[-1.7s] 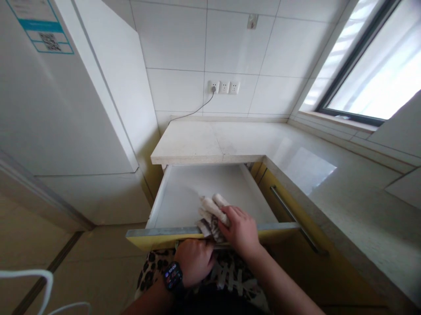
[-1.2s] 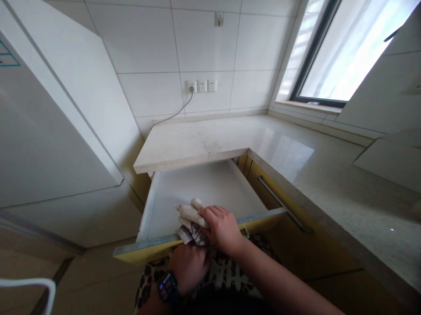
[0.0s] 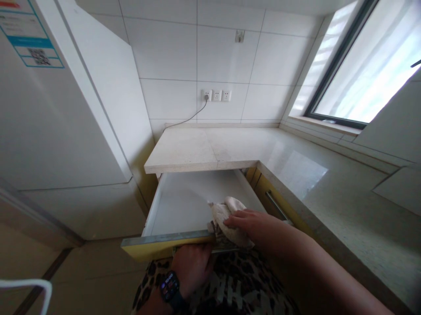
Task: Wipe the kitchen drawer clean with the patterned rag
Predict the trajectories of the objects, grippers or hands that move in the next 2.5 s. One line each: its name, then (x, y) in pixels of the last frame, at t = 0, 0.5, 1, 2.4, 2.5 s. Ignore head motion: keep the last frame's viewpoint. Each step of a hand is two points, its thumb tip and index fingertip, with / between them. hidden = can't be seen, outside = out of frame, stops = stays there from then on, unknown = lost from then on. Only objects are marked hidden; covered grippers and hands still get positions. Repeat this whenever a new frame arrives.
white and brown patterned rag: (226, 219) (234, 233) (246, 228) (256, 199) (257, 203)
right hand: (250, 232)/(223, 224) (238, 240)/(214, 228) (253, 232)/(243, 215) (244, 186)/(250, 181) (244, 190)/(249, 183)

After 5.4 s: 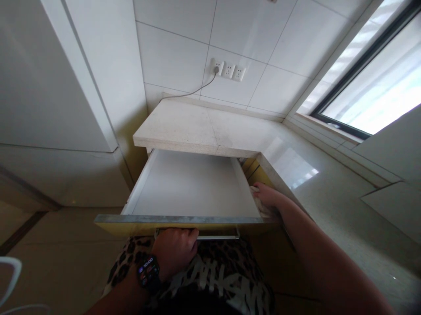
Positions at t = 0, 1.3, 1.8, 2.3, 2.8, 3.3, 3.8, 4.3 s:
white and brown patterned rag: (261, 204) (259, 200) (259, 201) (206, 187) (193, 194) (125, 159) (117, 195) (133, 166)
white drawer with yellow front: (192, 192) (193, 192) (196, 197) (188, 199) (183, 198) (180, 203) (175, 206) (173, 200)
left hand: (193, 242)/(192, 239) (194, 242)/(192, 240) (195, 242)/(191, 240) (196, 244)/(190, 242) (197, 247)/(194, 241) (199, 248)/(196, 239) (194, 246)/(192, 240) (193, 246)/(190, 241)
right hand: (255, 194)/(252, 189) (252, 185)/(250, 182) (258, 193)/(253, 190) (205, 173)/(201, 169) (188, 190)/(185, 176) (130, 165)/(120, 163) (116, 200)/(116, 192) (132, 170)/(130, 162)

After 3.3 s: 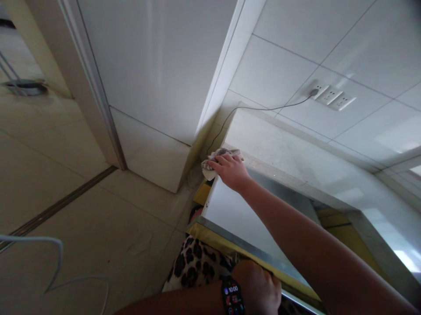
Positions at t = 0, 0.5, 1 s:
white and brown patterned rag: (215, 164) (199, 194) (212, 170)
right hand: (218, 172)/(209, 165) (199, 201)/(197, 190) (212, 174)/(210, 164)

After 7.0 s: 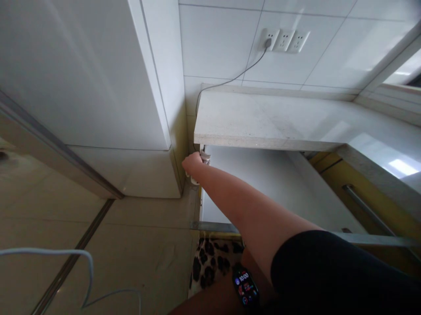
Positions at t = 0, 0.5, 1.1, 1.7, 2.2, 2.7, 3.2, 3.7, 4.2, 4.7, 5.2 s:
white and brown patterned rag: (201, 164) (197, 164) (190, 220) (263, 221) (386, 220) (324, 224) (414, 228) outside outside outside outside
white drawer with yellow front: hidden hidden (266, 189) (273, 192) (274, 201) (280, 202) (278, 205) (276, 205) stops
right hand: (188, 168)/(188, 166) (190, 162)/(190, 158) (182, 225)/(180, 216) (259, 220)/(255, 204) (387, 226)/(394, 212) (318, 239)/(323, 219) (420, 239)/outside outside outside outside outside

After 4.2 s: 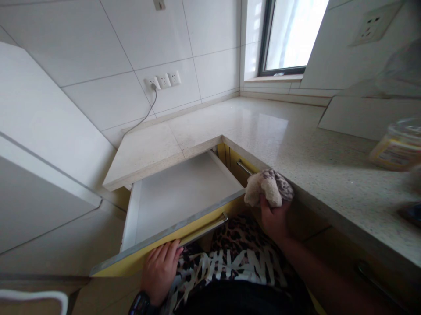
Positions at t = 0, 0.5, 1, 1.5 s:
white and brown patterned rag: (268, 188) (266, 195) (258, 195) (259, 197)
left hand: (180, 250)/(180, 243) (180, 250)/(181, 244) (180, 250)/(180, 243) (190, 248)/(186, 243)
right hand: (263, 196)/(278, 186) (260, 203)/(270, 191) (255, 205)/(263, 192) (253, 207)/(266, 193)

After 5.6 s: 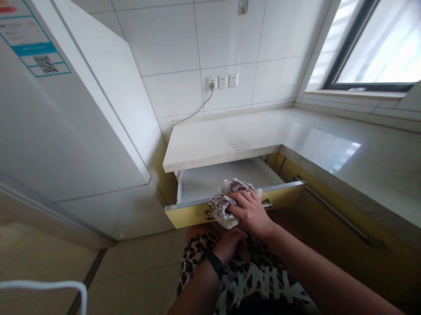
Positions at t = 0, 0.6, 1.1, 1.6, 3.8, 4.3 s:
white and brown patterned rag: (229, 200) (287, 186) (221, 192) (215, 191) (207, 201) (290, 188)
left hand: (244, 233)/(247, 237) (247, 243)/(250, 245) (250, 242)/(251, 246) unknown
right hand: (231, 211)/(227, 207) (286, 198)/(287, 191) (216, 204)/(213, 199) (212, 199)/(208, 195) (212, 192)/(213, 187) (290, 183)/(300, 179)

